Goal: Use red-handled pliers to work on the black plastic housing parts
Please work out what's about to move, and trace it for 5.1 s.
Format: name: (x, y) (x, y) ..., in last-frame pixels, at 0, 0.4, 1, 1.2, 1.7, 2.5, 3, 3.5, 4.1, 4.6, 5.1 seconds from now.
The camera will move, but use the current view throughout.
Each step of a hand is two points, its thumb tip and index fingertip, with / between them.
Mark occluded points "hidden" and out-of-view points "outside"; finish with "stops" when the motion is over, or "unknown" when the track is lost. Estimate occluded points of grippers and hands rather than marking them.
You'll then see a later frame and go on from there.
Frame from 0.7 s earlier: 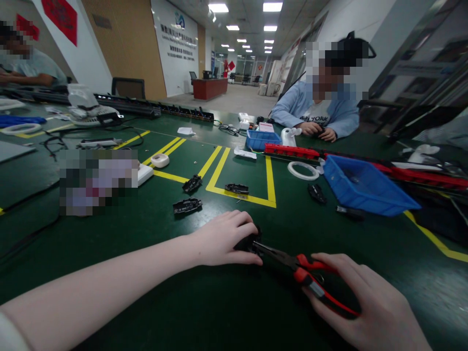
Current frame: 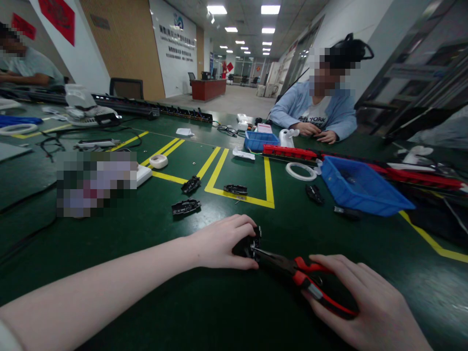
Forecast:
left hand: (256, 269)/(258, 240) (254, 266)/(256, 240) (252, 268)/(258, 244) (251, 269)/(257, 245) (252, 268)/(257, 244) (251, 269)/(257, 245) (258, 274)/(266, 231) (254, 270)/(267, 234) (256, 272)/(267, 234) (258, 265)/(254, 234) (261, 277)/(247, 246)

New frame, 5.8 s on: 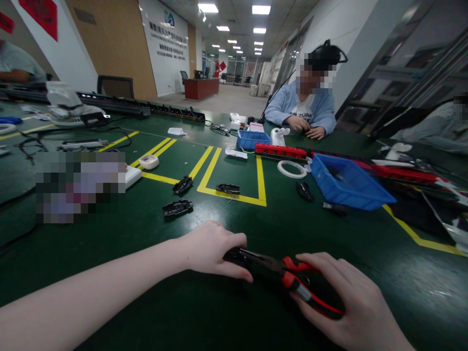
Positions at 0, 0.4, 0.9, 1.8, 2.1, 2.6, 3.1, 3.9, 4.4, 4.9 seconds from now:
left hand: (252, 282)/(238, 253) (249, 279)/(236, 256) (249, 279)/(236, 256) (248, 283)/(237, 258) (249, 285)/(238, 258) (249, 288)/(239, 259) (250, 287)/(239, 260) (250, 287)/(238, 260) (250, 284)/(239, 259) (250, 292)/(241, 257)
right hand: (302, 286)/(297, 257) (302, 290)/(296, 259) (302, 290)/(293, 257) (304, 291)/(296, 260) (299, 289)/(290, 258) (304, 288)/(289, 256) (302, 288)/(288, 258) (300, 285)/(286, 257) (300, 285)/(284, 260) (303, 290)/(288, 258)

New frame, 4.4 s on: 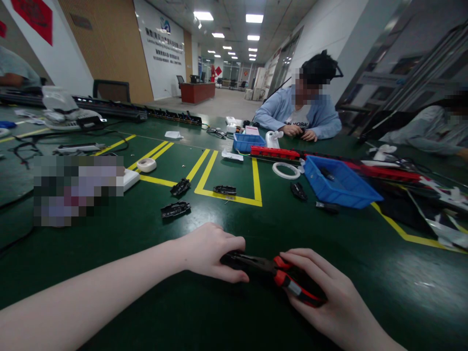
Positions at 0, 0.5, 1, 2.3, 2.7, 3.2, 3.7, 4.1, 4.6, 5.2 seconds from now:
left hand: (247, 281)/(236, 257) (247, 288)/(238, 256) (246, 290)/(240, 254) (248, 287)/(238, 258) (247, 287)/(239, 259) (245, 285)/(239, 257) (234, 267)/(240, 257) stops

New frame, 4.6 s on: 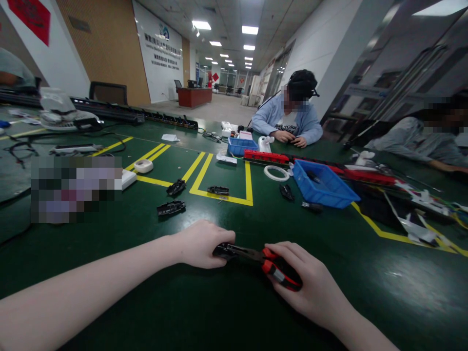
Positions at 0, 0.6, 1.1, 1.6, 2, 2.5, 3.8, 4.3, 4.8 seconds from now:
left hand: (223, 257)/(226, 249) (224, 259)/(226, 250) (224, 261)/(226, 251) (224, 261)/(226, 251) (231, 263)/(227, 251) (234, 272)/(228, 252) (236, 268)/(227, 250) stops

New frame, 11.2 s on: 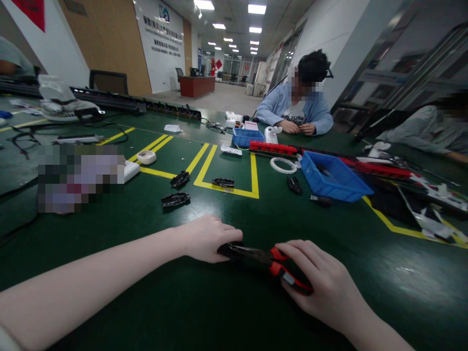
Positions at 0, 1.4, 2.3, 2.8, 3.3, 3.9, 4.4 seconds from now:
red-handled needle-nose pliers: (276, 262) (277, 255) (273, 258) (280, 255) (283, 250) stops
black plastic housing part: (230, 251) (233, 234) (233, 243) stops
left hand: (229, 254)/(235, 246) (239, 245)/(239, 216) (243, 265)/(252, 217) (241, 256)/(251, 228) (235, 252)/(256, 229) (242, 271)/(250, 234) (233, 250)/(253, 231)
right hand: (289, 271)/(277, 248) (287, 263)/(279, 239) (283, 269)/(271, 242) (289, 264)/(280, 239) (285, 259)/(281, 236) stops

